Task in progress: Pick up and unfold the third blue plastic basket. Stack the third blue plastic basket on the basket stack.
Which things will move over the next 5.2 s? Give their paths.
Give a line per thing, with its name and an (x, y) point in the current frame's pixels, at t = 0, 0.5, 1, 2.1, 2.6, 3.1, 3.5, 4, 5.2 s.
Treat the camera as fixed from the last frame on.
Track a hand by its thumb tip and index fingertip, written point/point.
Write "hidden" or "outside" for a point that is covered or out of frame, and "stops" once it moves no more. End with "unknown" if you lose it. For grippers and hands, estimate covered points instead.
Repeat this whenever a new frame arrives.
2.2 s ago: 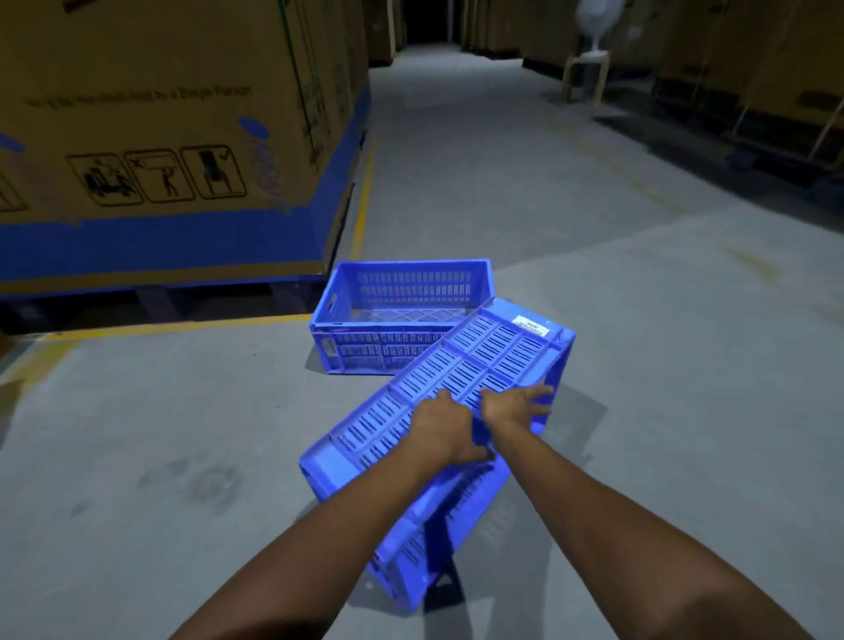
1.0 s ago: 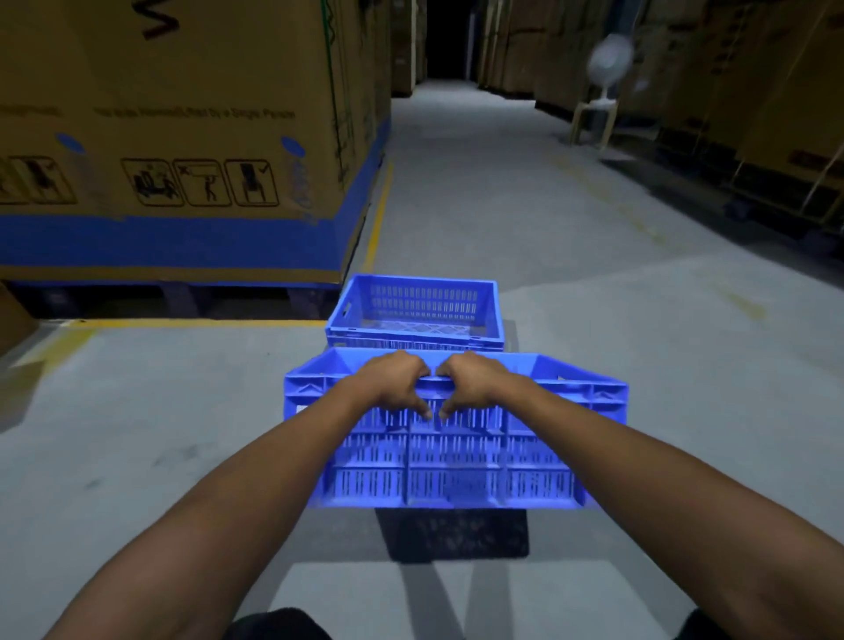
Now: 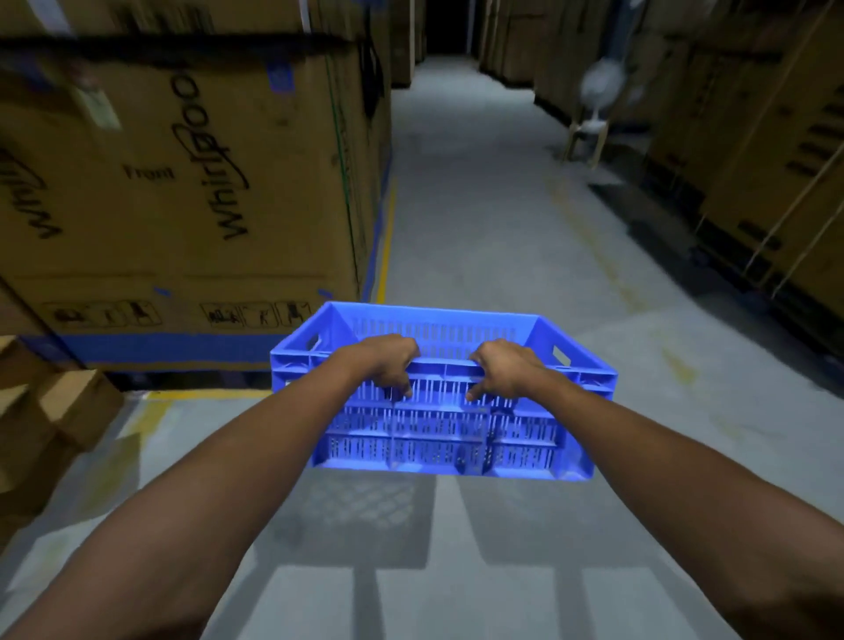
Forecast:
blue plastic basket: (444, 389) (461, 187) (647, 205) outside outside outside outside outside outside
left hand: (410, 398)/(396, 381) (415, 181)/(396, 138) (606, 182)/(605, 152) outside outside outside outside outside outside
right hand: (465, 400)/(489, 377) (499, 195)/(559, 165) (695, 212)/(759, 187) outside outside outside outside outside outside

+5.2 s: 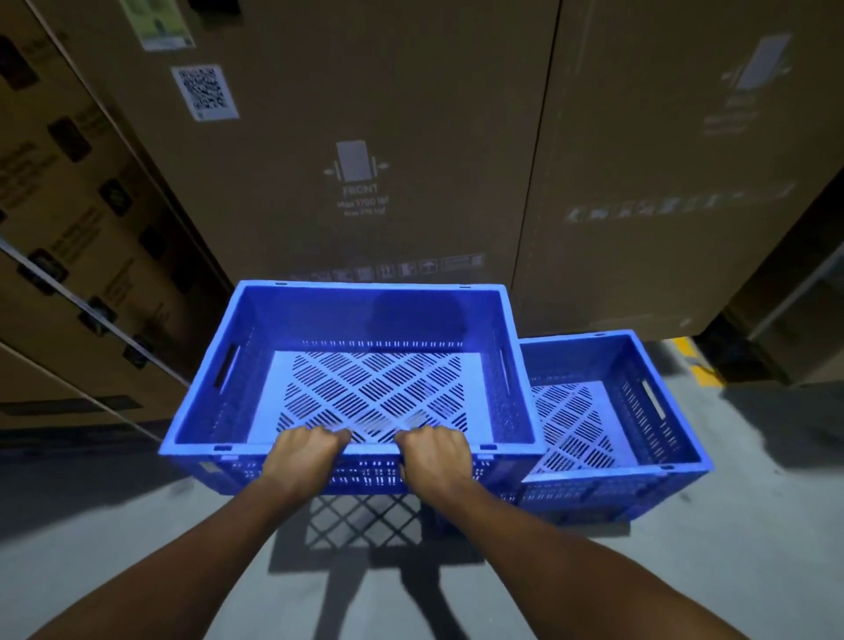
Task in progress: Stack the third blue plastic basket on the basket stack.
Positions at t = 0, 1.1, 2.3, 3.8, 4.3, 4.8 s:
blue plastic basket: (363, 385) (447, 381) (521, 376) (536, 375) stops
left hand: (325, 450)/(337, 436) (427, 444)/(430, 438) (584, 447)/(533, 436) (570, 397)/(548, 422) (578, 394)/(542, 363) (600, 406)/(565, 366)
right hand: (412, 452)/(406, 444) (505, 443)/(506, 429) (597, 453)/(627, 436) (639, 402)/(636, 415) (627, 400)/(627, 373) (637, 428)/(655, 386)

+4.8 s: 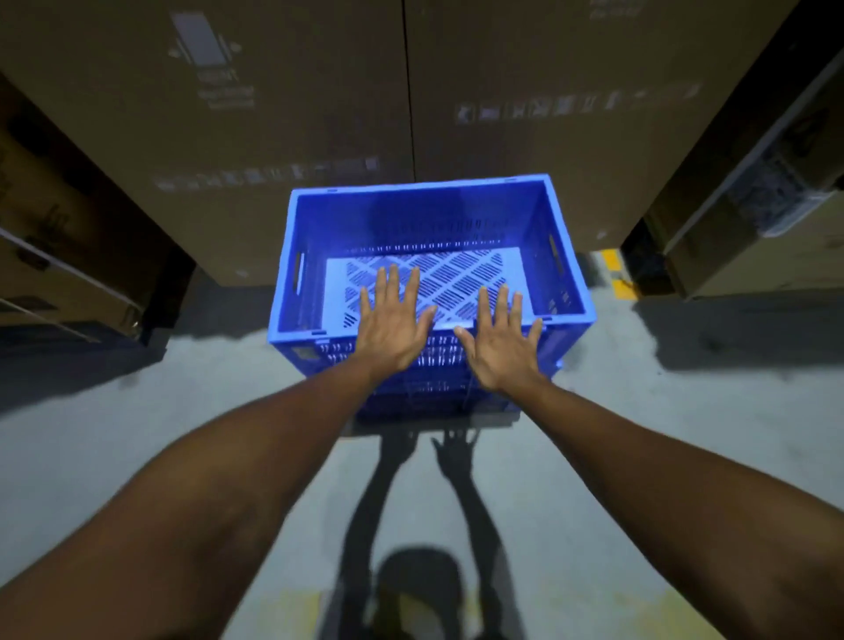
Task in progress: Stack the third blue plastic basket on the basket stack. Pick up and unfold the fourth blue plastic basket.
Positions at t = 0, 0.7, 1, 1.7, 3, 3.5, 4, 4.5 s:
left hand: (431, 307)/(411, 270) (201, 117)/(212, 43) unknown
right hand: (460, 326)/(489, 290) (510, 192)/(646, 70) unknown

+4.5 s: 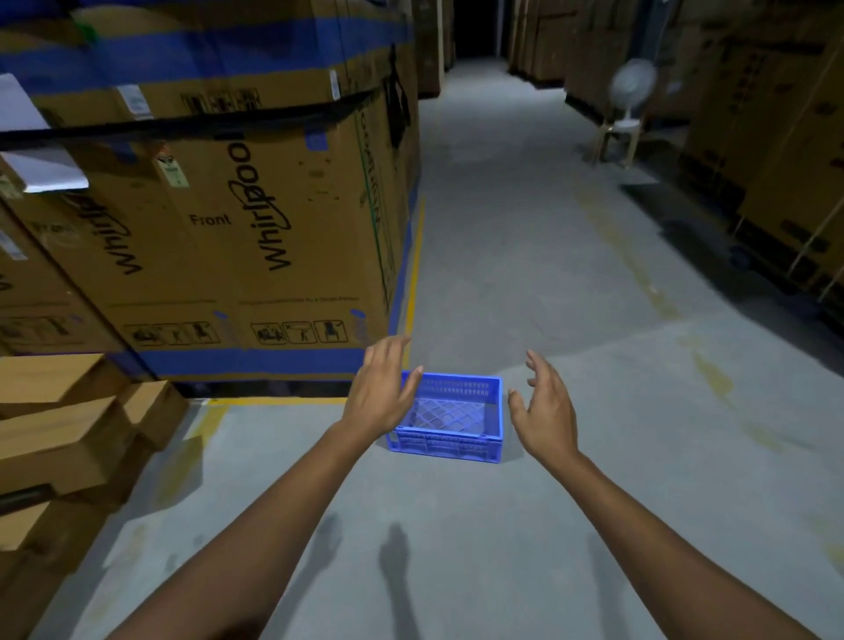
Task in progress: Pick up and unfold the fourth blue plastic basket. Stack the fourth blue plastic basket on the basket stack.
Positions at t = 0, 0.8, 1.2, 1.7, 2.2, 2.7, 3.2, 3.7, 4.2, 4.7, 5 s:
blue plastic basket: (446, 417) (446, 417) (446, 417) (449, 435) (433, 429) (436, 394) (588, 413) outside outside outside outside
left hand: (420, 364)/(408, 336) (436, 376)/(434, 367) (431, 427)/(440, 410) (430, 444)/(434, 441) (423, 416)/(428, 411) (430, 350)/(444, 349) (603, 365)/(607, 369) outside outside outside outside
right hand: (514, 394)/(532, 355) (465, 390)/(472, 369) (472, 440)/(472, 423) (466, 456)/(472, 450) (468, 422)/(472, 407) (485, 382)/(501, 364) (688, 421)/(732, 413) outside outside outside outside

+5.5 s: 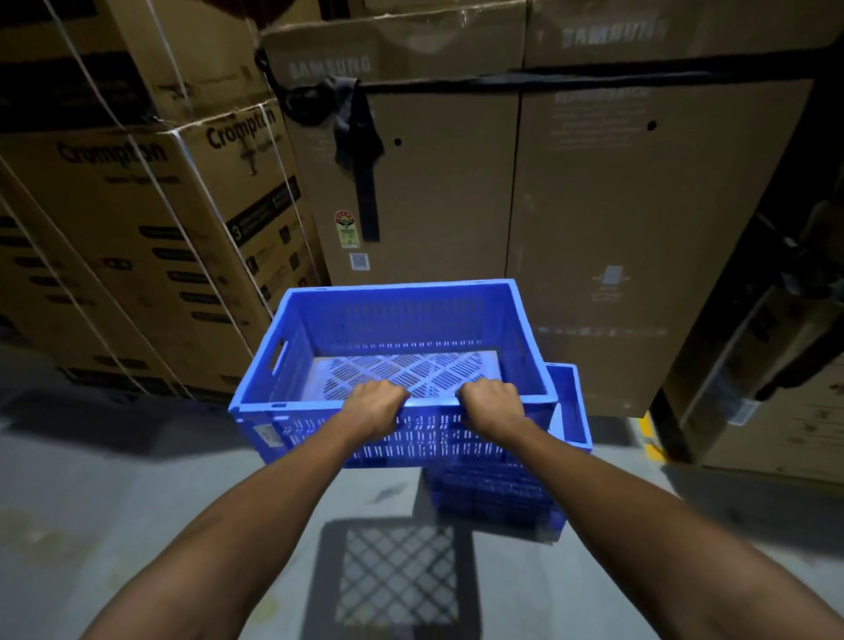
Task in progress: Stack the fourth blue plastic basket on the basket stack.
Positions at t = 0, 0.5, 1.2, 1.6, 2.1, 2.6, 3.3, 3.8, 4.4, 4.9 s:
blue plastic basket: (397, 372) (398, 337) (406, 360) (436, 362) (492, 368) (509, 370) (506, 372) (507, 372) (501, 372) (496, 368)
left hand: (395, 416)/(395, 407) (381, 376)/(389, 374) (394, 390)/(401, 388) (425, 389)/(434, 388) (483, 393)/(491, 395) (499, 398)/(507, 398) (497, 396)/(508, 395) (507, 394)/(504, 379) (432, 365)/(434, 358) (431, 367)/(434, 357)
right hand: (475, 409)/(468, 405) (448, 374)/(442, 374) (450, 389)/(442, 389) (482, 395)/(477, 394) (537, 405)/(538, 400) (555, 408)/(555, 403) (551, 408)/(552, 402) (524, 417)/(535, 392) (417, 395)/(425, 368) (420, 390)/(426, 361)

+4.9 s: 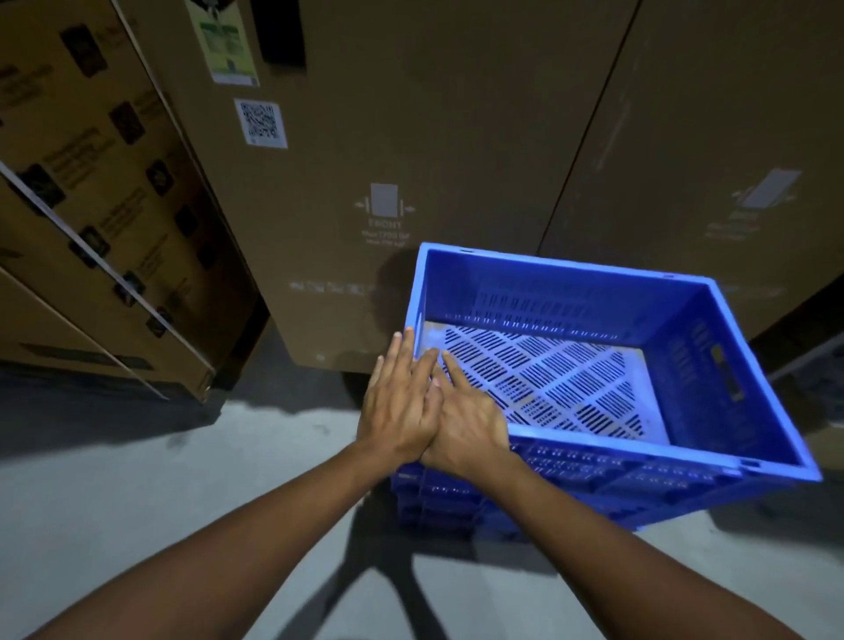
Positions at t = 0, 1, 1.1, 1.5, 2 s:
left hand: (431, 379)/(431, 347) (587, 418)/(569, 416) (593, 420)/(573, 419) (753, 433)/(722, 430) (752, 430)/(724, 426)
right hand: (404, 425)/(415, 356) (597, 448)/(603, 434) (597, 459)/(600, 439) (754, 448)/(717, 415) (734, 441)/(711, 410)

